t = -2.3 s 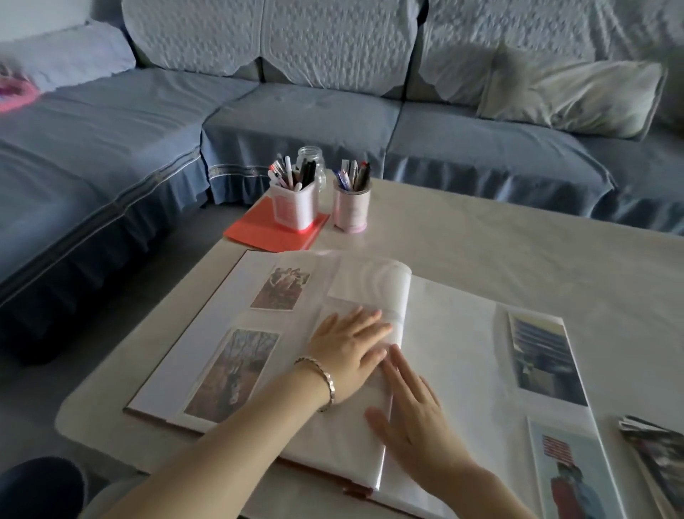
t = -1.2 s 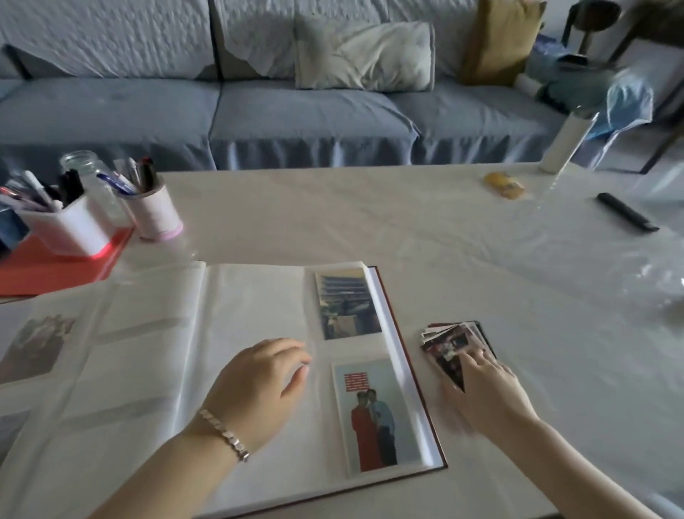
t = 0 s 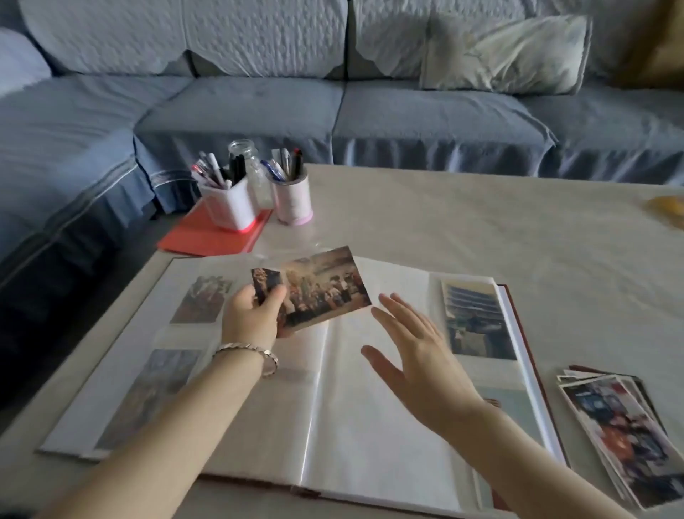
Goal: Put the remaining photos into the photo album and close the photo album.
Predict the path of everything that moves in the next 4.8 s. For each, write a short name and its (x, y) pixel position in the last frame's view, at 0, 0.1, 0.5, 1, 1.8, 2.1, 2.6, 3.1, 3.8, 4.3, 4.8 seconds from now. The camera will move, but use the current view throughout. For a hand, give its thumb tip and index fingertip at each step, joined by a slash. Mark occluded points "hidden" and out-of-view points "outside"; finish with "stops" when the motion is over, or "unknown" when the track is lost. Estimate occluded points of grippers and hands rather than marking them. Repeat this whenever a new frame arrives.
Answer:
sepia photo of a large group: (312, 291) (260, 276) (182, 264) (185, 269) (258, 276) (257, 277) (278, 275) (275, 275) (268, 259) stops
left hand: (287, 285)/(290, 301) (236, 274)/(240, 291) (166, 265)/(166, 270) (168, 266)/(164, 279) (244, 264)/(239, 270) (223, 274)/(230, 281) (243, 271)/(248, 268) (252, 276)/(242, 272) (237, 240)/(237, 247) (221, 246)/(221, 248) (228, 239)/(223, 241)
right hand: (361, 344)/(369, 308) (326, 325)/(338, 285) (274, 325)/(300, 279) (269, 328)/(293, 282) (270, 328)/(292, 283) (272, 327)/(297, 300) (274, 326)/(308, 273) (278, 324)/(313, 278) (275, 347)/(299, 330) (255, 369)/(285, 333) (257, 367)/(283, 329)

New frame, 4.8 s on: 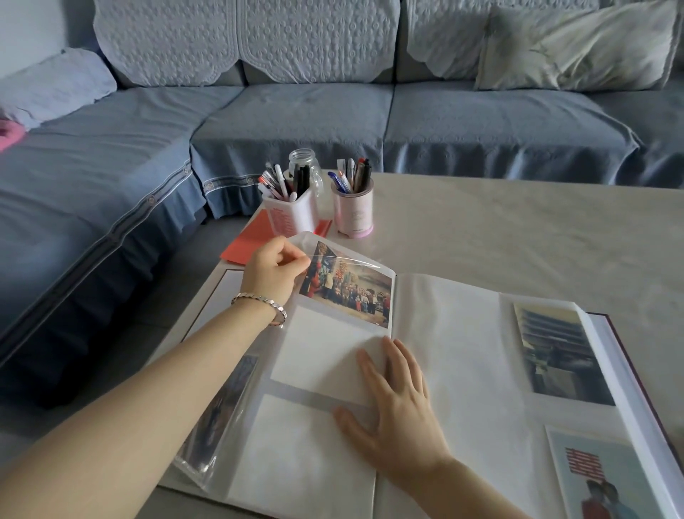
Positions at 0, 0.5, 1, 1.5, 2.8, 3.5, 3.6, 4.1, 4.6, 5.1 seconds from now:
photo of a person in a red sweater: hidden hidden hidden hidden outside (608, 448) (540, 415) (245, 337) (220, 342) (255, 361)
left hand: (304, 259)/(303, 263) (313, 279)/(308, 263) (299, 277)/(309, 277) (341, 322)/(349, 294) (548, 449)/(545, 412) (577, 425)/(578, 435) (494, 406)/(502, 405) (221, 346)/(221, 346) (195, 353)/(192, 351) (231, 364)/(234, 354)
right hand: (339, 403)/(360, 359) (341, 404)/(362, 364) (342, 405)/(361, 366) (367, 354)/(373, 294) outside (627, 488)/(614, 466) (550, 476)/(532, 445) (373, 441)/(359, 365) (363, 437)/(356, 373) (360, 432)/(358, 378)

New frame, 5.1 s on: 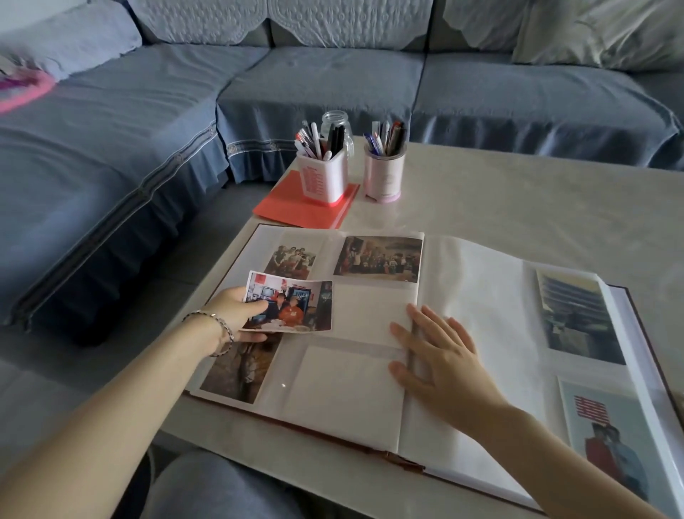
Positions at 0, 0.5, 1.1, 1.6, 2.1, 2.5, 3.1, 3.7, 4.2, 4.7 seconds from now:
photo of a person in a red sweater: (289, 304) (338, 306) (351, 313) (358, 313) (366, 297) (365, 302) (366, 302) (364, 303) (369, 312) (369, 312)
left hand: (268, 304)/(270, 296) (317, 286)/(308, 289) (309, 298)/(309, 299) (326, 300)/(318, 303) (321, 268)/(317, 274) (335, 285)/(316, 261) (325, 282)/(318, 288) (322, 288)/(313, 291) (370, 320)/(377, 298) (541, 386)/(546, 358)
right hand: (393, 359)/(386, 323) (398, 361)/(385, 318) (391, 351)/(387, 328) (391, 367)/(402, 299) (390, 368)/(414, 294) (397, 371)/(414, 296) (397, 370)/(416, 296) (398, 372)/(392, 310) (487, 369)/(471, 349) outside

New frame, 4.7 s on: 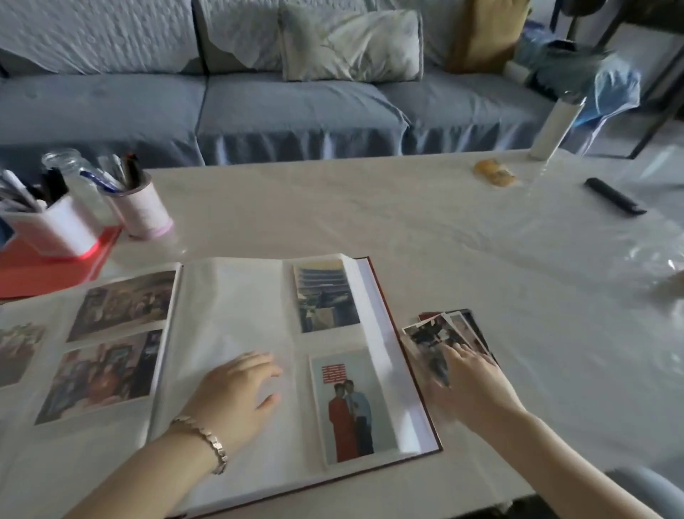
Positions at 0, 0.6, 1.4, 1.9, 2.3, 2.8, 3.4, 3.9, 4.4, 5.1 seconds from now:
family photo with an orange glow: (438, 345) (313, 353) outside outside outside outside outside (30, 496) (37, 498) (7, 493)
left hand: (287, 375)/(295, 345) (314, 345)/(323, 353) outside outside outside outside outside outside outside outside
right hand: (426, 368)/(432, 340) (331, 387)/(314, 371) (93, 464)/(103, 394) (116, 468)/(142, 428) (113, 467)/(140, 417) (97, 477)/(124, 409) (110, 466)/(135, 417) (85, 483)/(115, 409) (102, 468)/(123, 413) (143, 379)/(134, 366)

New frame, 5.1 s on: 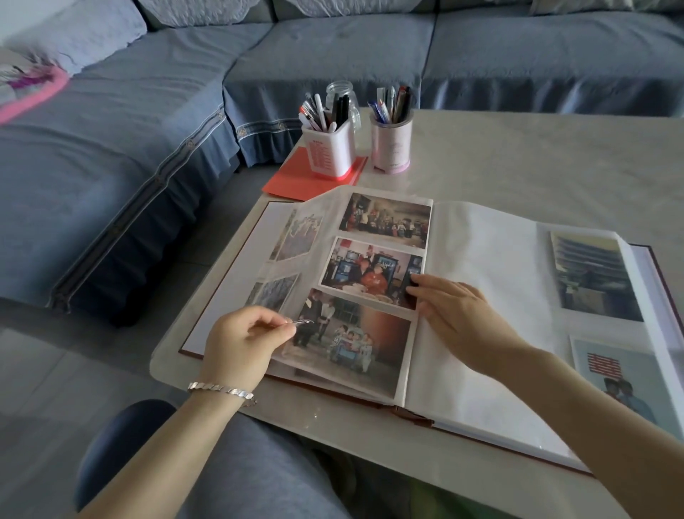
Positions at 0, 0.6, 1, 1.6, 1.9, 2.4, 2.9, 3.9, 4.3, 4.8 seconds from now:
group photo with a woman in a red dress: hidden hidden hidden hidden outside outside outside outside (652, 256) (670, 252)
left hand: (293, 326)/(291, 330) (293, 332)/(289, 332) (291, 339)/(283, 336) (296, 343)/(297, 338) (427, 337)/(437, 298) (462, 303)/(438, 263) (567, 353)/(554, 300) (526, 272)/(500, 231) (564, 307)/(539, 254) (576, 305)/(535, 266)
right hand: (417, 296)/(401, 282) (414, 306)/(400, 283) (414, 309)/(400, 281) (411, 312)/(399, 278) (482, 334)/(460, 317) (602, 358)/(575, 332) outside outside (683, 276)/(682, 276) outside

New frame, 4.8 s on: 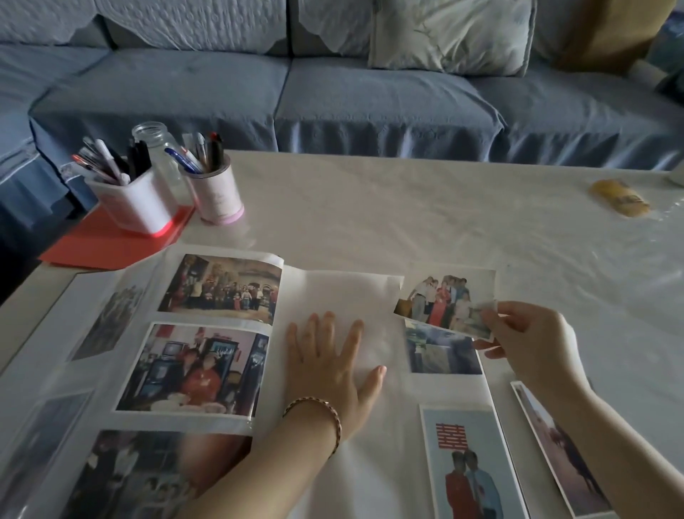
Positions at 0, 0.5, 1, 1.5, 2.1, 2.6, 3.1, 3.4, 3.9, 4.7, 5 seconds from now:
group photo with a woman in a red dress: (446, 301) (416, 315) (360, 306) (344, 304) (325, 305) (326, 305) (321, 303) stops
pinkish photo of dark-clothed figures: (566, 455) (566, 455) (566, 455) (566, 455) (566, 455) (566, 455) (566, 455) (553, 433) (559, 446) (584, 439) (589, 455)
left hand: (381, 365)/(356, 319) (370, 358)/(345, 343) (358, 358)/(344, 302) (311, 369)/(278, 308) (309, 370)/(277, 309) (310, 370)/(279, 311) (366, 409)/(351, 356) (387, 434)/(367, 364) (510, 452)/(480, 414) (523, 443)/(453, 367) (511, 432)/(447, 361)
right hand: (482, 309)/(476, 308) (450, 328)/(448, 329) (394, 313)/(393, 322) (388, 314)/(386, 310) (372, 299)/(374, 310) (376, 306)/(376, 310) (494, 368)/(489, 354) (528, 425)/(549, 412) (595, 432)/(602, 449) (615, 400)/(600, 406) (618, 407)/(612, 419)

